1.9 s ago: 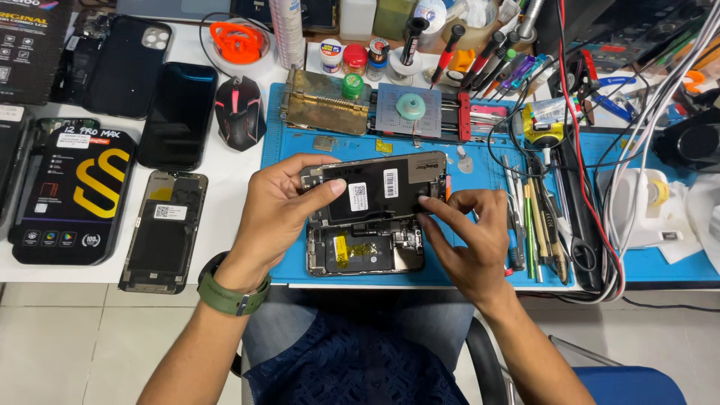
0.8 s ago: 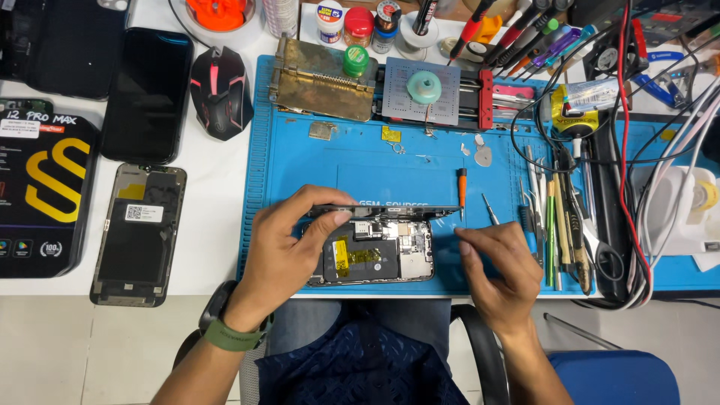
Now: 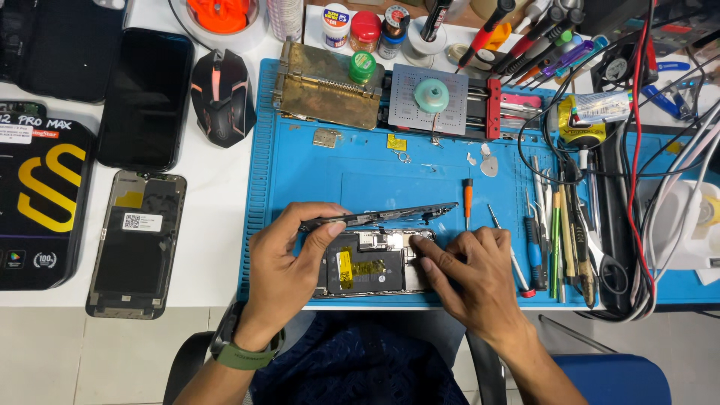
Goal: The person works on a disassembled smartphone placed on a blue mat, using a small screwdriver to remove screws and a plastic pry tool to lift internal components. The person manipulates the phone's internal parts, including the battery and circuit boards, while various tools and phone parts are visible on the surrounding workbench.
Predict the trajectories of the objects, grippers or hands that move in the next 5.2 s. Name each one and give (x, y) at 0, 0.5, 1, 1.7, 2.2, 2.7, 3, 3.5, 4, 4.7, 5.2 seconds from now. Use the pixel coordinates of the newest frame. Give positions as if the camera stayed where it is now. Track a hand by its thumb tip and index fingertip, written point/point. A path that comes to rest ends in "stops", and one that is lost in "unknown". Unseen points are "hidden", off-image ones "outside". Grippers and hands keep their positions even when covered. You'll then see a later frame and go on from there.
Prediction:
black phone display panel with white stickers: (379, 216) (372, 217) (345, 206) (358, 205) (357, 205) (387, 207) (389, 193) (377, 186) (370, 187) (348, 191) (334, 191)
opened phone body with exposed battery: (372, 263) (372, 263) (372, 261) (379, 245) stops
slim black cleaning brush: (581, 247) (581, 247) (581, 247) (581, 247) (581, 247) (581, 247) (581, 247) (581, 247) (581, 247) (593, 232) (620, 242)
left hand: (337, 227)/(340, 214) (330, 226)/(334, 217) (301, 217)/(297, 207) (313, 218)/(308, 204) (312, 216)/(307, 205) (344, 210)/(349, 202) (340, 198)/(342, 185) (333, 189)/(332, 178) (328, 192)/(327, 180) (306, 208)/(295, 191) (293, 208)/(280, 195)
right hand: (425, 262)/(416, 237) (425, 274)/(417, 256) (411, 302)/(423, 214) (413, 279)/(425, 245) (419, 282)/(425, 242) (416, 280)/(424, 234) (411, 281)/(419, 226) (392, 292)/(399, 234) (383, 273)/(390, 225) (578, 219)/(582, 212) (616, 245)/(622, 231)

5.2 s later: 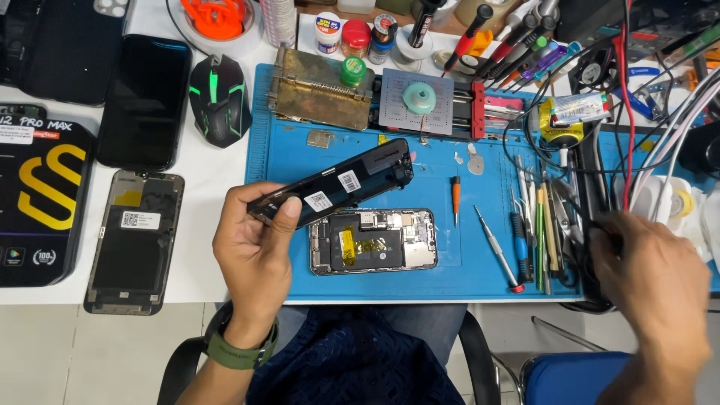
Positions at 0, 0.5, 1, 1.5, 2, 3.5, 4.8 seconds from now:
black phone display panel with white stickers: (332, 187) (319, 189) (316, 190) (368, 189) (389, 198) (385, 191) (382, 194)
slim black cleaning brush: (603, 236) (445, 221) (434, 218) (478, 216) (547, 221) (548, 239) (548, 239)
left hand: (293, 202)/(280, 191) (276, 208)/(263, 196) (271, 209)/(256, 196) (325, 196)/(322, 186) (355, 202)/(353, 193) (349, 191)/(352, 184) (347, 191)/(351, 185)
right hand: (600, 239)/(604, 226) (450, 230)/(455, 222) (432, 222)/(436, 214) (491, 230)/(489, 220) (529, 225)/(535, 212) (402, 216)/(393, 214) (400, 232)/(387, 224)

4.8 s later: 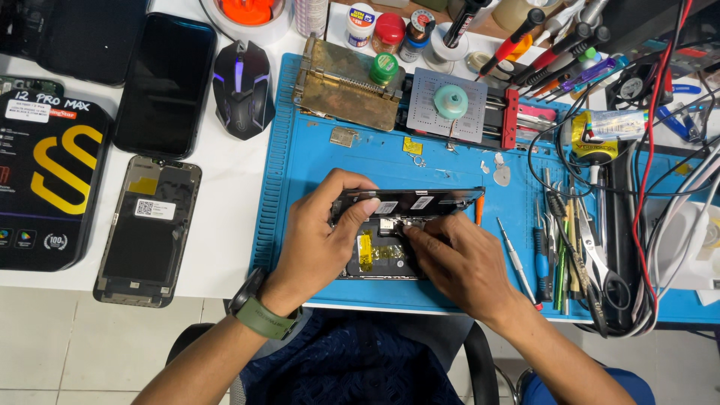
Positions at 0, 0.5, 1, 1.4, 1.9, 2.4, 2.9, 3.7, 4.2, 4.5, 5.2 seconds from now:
right hand: (418, 241)/(406, 232) (418, 231)/(412, 224) (413, 230)/(408, 230) (411, 225)/(402, 228) (405, 254)/(406, 237) (403, 251)/(408, 242) (409, 250)/(412, 250) (413, 244)/(401, 235) (413, 243)/(403, 235) (428, 245)/(416, 233) (456, 235)/(447, 223)

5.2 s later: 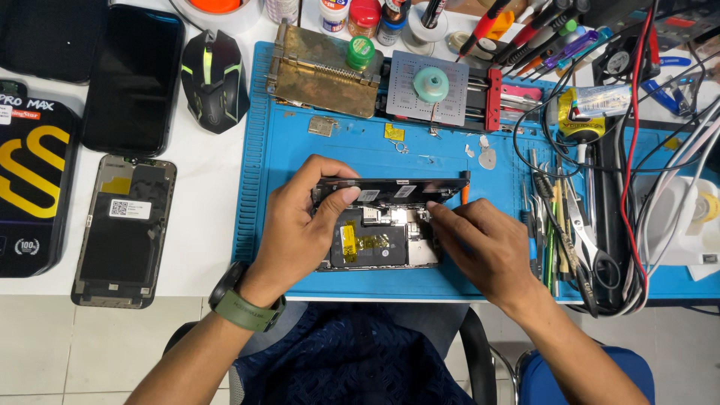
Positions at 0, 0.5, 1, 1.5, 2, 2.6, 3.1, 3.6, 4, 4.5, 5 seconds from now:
right hand: (442, 222)/(431, 210) (439, 218)/(430, 219) (437, 222)/(426, 220) (437, 237)/(422, 221) (436, 241)/(419, 219) (430, 252)/(419, 221) (431, 250)/(418, 220) (425, 247)/(420, 223) (425, 248)/(423, 228) (431, 244)/(420, 224) (431, 243)/(421, 222)

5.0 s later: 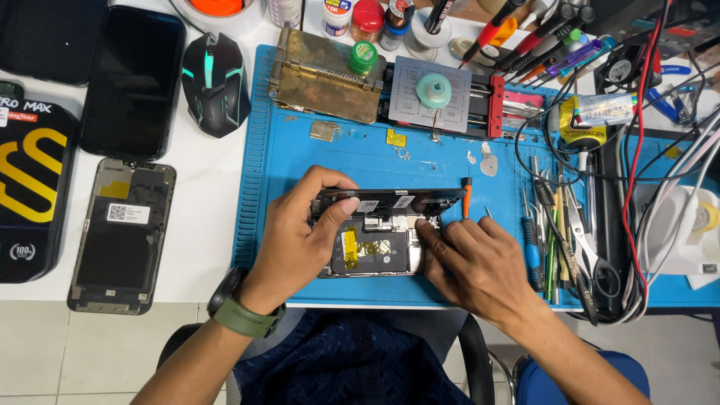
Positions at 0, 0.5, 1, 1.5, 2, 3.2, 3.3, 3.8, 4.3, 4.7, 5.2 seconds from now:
right hand: (432, 249)/(421, 229) (433, 249)/(420, 228) (426, 253)/(412, 235) (412, 256)/(396, 236) (415, 242)/(404, 225) (400, 229)/(393, 225) (412, 232)/(404, 227) (406, 259)/(404, 232) (400, 254)/(395, 228) (400, 249)/(393, 226) (412, 244)/(401, 221)

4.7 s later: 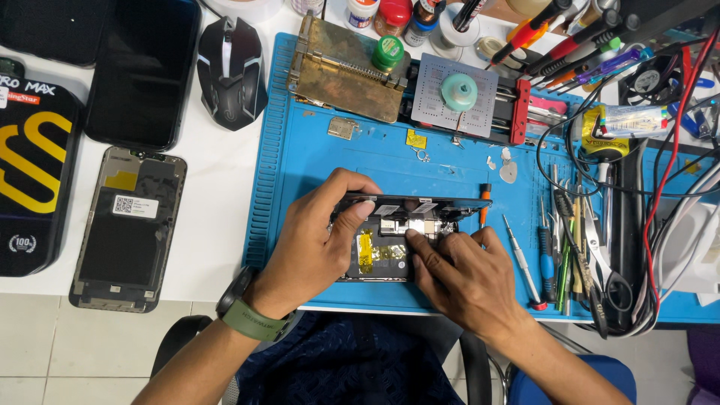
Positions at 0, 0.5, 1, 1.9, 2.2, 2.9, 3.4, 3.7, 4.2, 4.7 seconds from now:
right hand: (416, 255)/(411, 231) (430, 251)/(420, 227) (417, 254)/(409, 233) (432, 258)/(425, 228) (422, 267)/(435, 236) (436, 263)/(442, 222) (448, 272)/(441, 220) (446, 265)/(433, 232) (443, 261)/(419, 231) (450, 260)/(412, 230)

